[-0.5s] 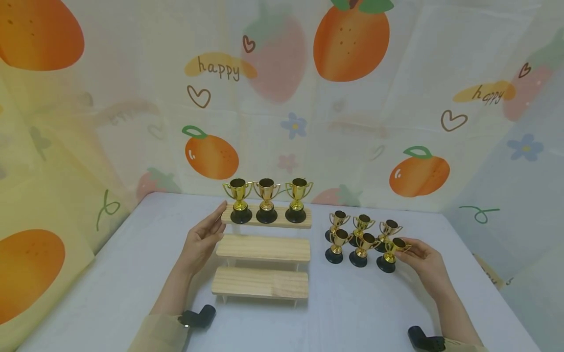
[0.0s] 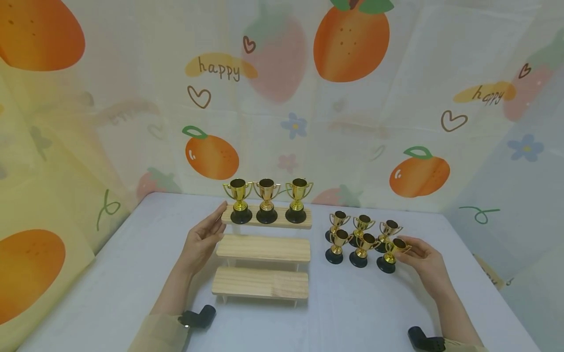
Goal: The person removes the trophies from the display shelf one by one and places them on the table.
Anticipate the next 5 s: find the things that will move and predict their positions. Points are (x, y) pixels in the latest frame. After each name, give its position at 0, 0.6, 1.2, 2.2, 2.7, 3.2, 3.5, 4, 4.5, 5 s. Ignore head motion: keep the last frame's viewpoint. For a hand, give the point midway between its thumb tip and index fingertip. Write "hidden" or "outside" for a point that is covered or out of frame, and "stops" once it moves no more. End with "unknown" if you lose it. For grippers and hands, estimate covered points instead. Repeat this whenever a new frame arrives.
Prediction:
small gold trophy with black base: (297, 200) (297, 200) (297, 200) (297, 200) (297, 200) (297, 200) (297, 200) (298, 201) (308, 202) (325, 205)
right hand: (389, 243) (405, 227) (385, 219) (314, 192) (300, 185) (294, 186) (294, 187) (296, 186) (306, 188) (324, 191)

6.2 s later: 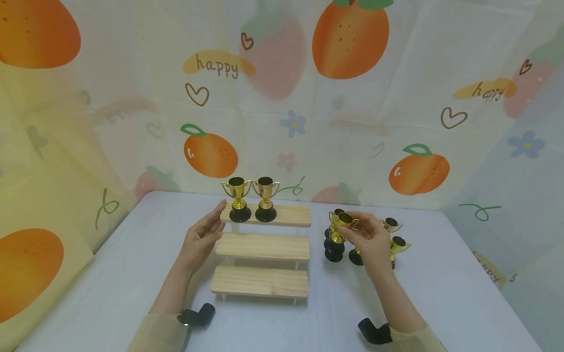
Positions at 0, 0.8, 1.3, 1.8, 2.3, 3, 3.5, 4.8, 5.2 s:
small gold trophy with black base: (339, 232) (344, 251) (343, 257) (340, 264) (340, 265) (340, 266) (340, 266) (346, 261) (346, 261)
right hand: (338, 221) (343, 239) (341, 246) (338, 252) (337, 254) (338, 257) (338, 257) (342, 234) (328, 220)

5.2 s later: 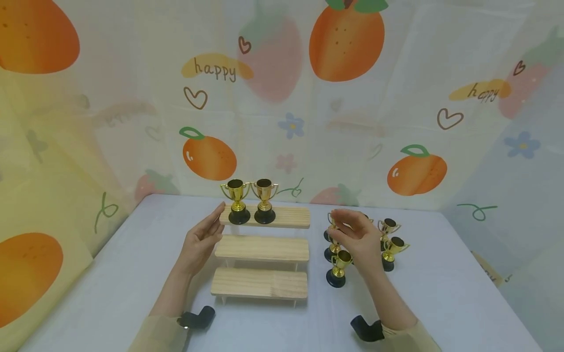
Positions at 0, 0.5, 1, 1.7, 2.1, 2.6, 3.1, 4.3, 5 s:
small rose-gold trophy with black base: (264, 201) (264, 201) (264, 201) (264, 201) (264, 200) (270, 199) (283, 203) (337, 218) (367, 237)
right hand: (327, 221) (289, 200) (267, 188) (259, 186) (259, 185) (265, 184) (281, 187) (338, 205) (368, 225)

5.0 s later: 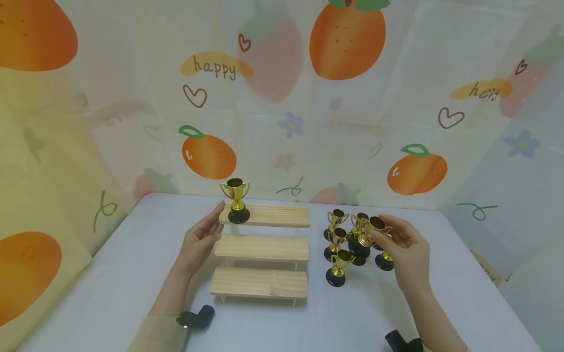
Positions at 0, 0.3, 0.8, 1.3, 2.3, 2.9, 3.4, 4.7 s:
small rose-gold trophy with black base: (368, 237) (374, 243) (379, 250) (371, 261) (367, 269) stops
right hand: (369, 225) (377, 231) (381, 239) (373, 248) (365, 258) (363, 260) (364, 260) (362, 226)

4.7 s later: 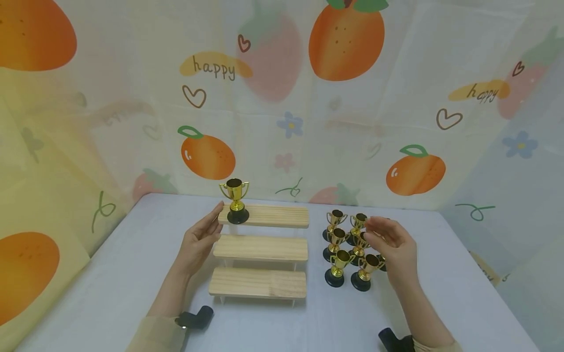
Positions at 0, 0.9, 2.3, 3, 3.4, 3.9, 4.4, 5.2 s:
small gold trophy with black base: (236, 200) (236, 200) (236, 201) (245, 196) (257, 199) (279, 211) (311, 225) (366, 233)
right hand: (361, 226) (261, 188) (230, 185) (240, 181) (253, 185) (279, 197) (312, 212) (371, 222)

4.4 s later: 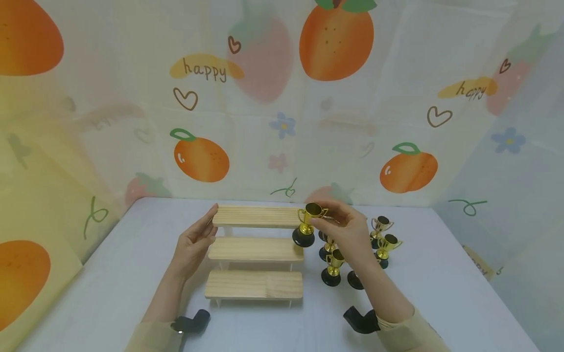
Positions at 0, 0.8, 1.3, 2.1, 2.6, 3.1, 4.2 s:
small gold trophy with black base: (307, 225) (361, 232) (393, 247) (403, 256) (395, 264) (392, 268) (391, 274)
right hand: (306, 212) (365, 220) (398, 235) (406, 244) (398, 251) (394, 254) (390, 260)

